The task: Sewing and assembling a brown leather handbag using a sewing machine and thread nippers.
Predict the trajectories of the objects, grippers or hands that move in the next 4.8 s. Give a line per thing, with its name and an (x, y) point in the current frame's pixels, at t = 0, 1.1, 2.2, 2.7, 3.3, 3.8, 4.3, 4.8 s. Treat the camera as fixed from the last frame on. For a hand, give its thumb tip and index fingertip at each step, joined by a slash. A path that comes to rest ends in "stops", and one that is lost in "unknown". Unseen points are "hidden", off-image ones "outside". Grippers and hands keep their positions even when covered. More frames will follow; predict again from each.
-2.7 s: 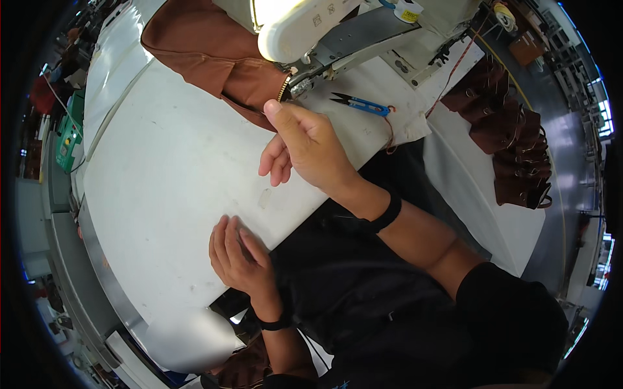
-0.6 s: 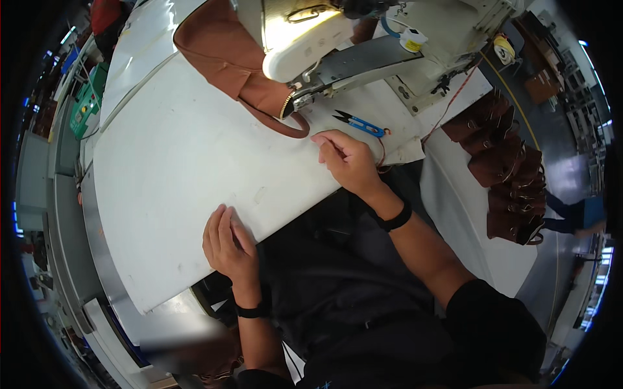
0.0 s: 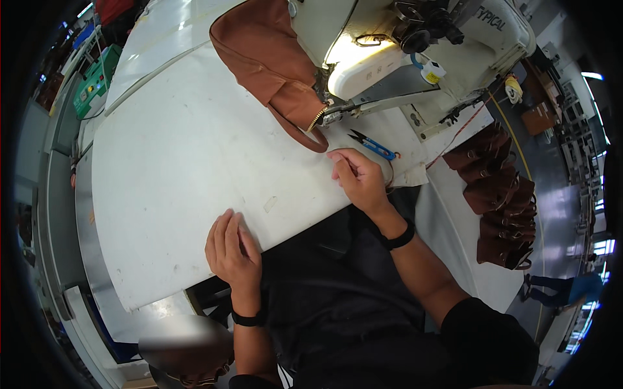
brown leather handbag: (268, 63) (268, 63) (268, 63) (268, 63) (268, 63) (268, 63) (260, 46) (257, 45)
sewing machine handwheel: hidden hidden (574, 61) (541, 37) (533, 37) (553, 80) hidden hidden
right hand: (337, 160)/(328, 156) (350, 147)/(341, 144) (549, 25)/(548, 18) (519, 12)/(518, 15) (527, 12)/(525, 15) (525, 38)/(514, 40) (531, 29)/(519, 30) (531, 29)/(522, 29)

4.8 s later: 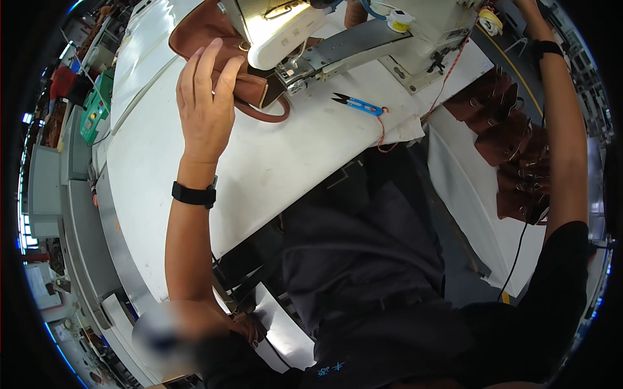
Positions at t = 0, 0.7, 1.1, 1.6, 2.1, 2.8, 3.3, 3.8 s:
brown leather handbag: (214, 44) (213, 54) (215, 57) (218, 74) (234, 79) (227, 99) (229, 96) (240, 98)
blue thread nippers: (358, 104) (358, 104) (358, 104) (358, 104) (358, 104) (340, 114) (299, 122) (371, 86)
left hand: (220, 84)/(233, 60) (271, 89)/(269, 80) (260, 87)/(256, 86) (256, 119)/(252, 120) (266, 134)/(264, 133) (274, 135)/(271, 131) (277, 137)/(274, 133) (282, 163)/(271, 174)
right hand: outside outside outside outside outside (333, 109)/(328, 104) (283, 118)/(288, 126) (361, 86)/(364, 71)

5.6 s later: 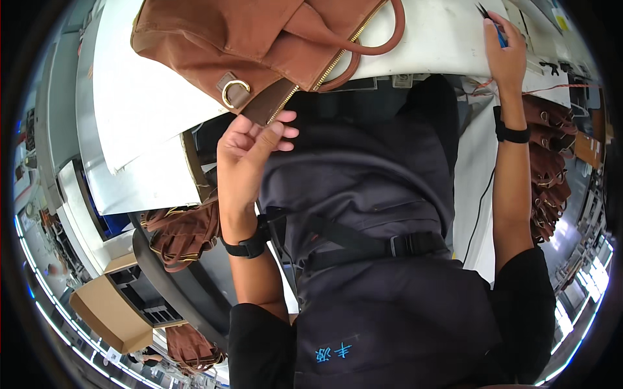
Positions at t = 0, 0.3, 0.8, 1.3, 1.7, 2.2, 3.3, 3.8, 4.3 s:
brown leather handbag: (258, 41) (259, 42) (259, 39) (256, 45) (254, 43) (259, 27) (255, 30) (260, 21) (258, 21)
left hand: (271, 115)/(276, 115) (271, 135)/(263, 145) (270, 119)/(263, 113) (271, 138)/(274, 145) (245, 124)/(261, 121) (287, 122)/(284, 111) (285, 113)/(291, 109) (302, 127)/(300, 131) (269, 115)/(264, 111)

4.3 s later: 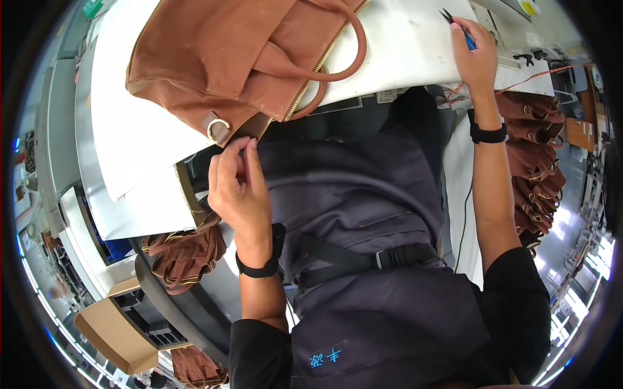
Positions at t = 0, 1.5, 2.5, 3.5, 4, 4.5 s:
brown leather handbag: (234, 58) (255, 21) (144, 44) (140, 38) (187, 3) outside
left hand: (250, 145)/(245, 141) (260, 104)/(258, 88) (94, 156)/(107, 127) (89, 156)/(107, 128) (110, 117)/(144, 78) (118, 110)/(151, 67)

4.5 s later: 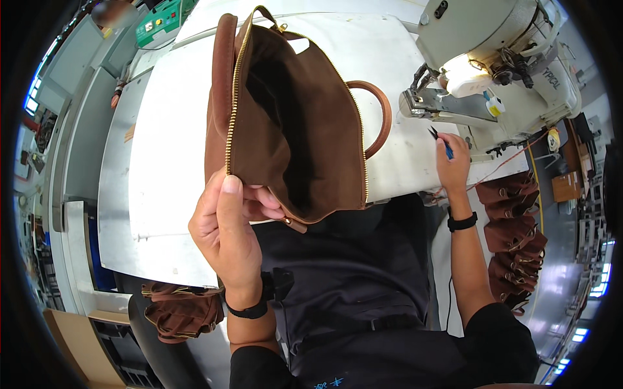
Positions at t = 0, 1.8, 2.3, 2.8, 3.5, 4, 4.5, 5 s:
brown leather handbag: (292, 123) (224, 137) (207, 141) (206, 142) (204, 141) (207, 140) (200, 143) (203, 135)
left hand: (223, 178)/(248, 158) (155, 207)/(172, 185) (151, 207)/(167, 187) (148, 212)/(163, 188) (147, 206)/(159, 195) (146, 209)/(160, 198) (73, 167)/(80, 145) (172, 68)/(180, 61)

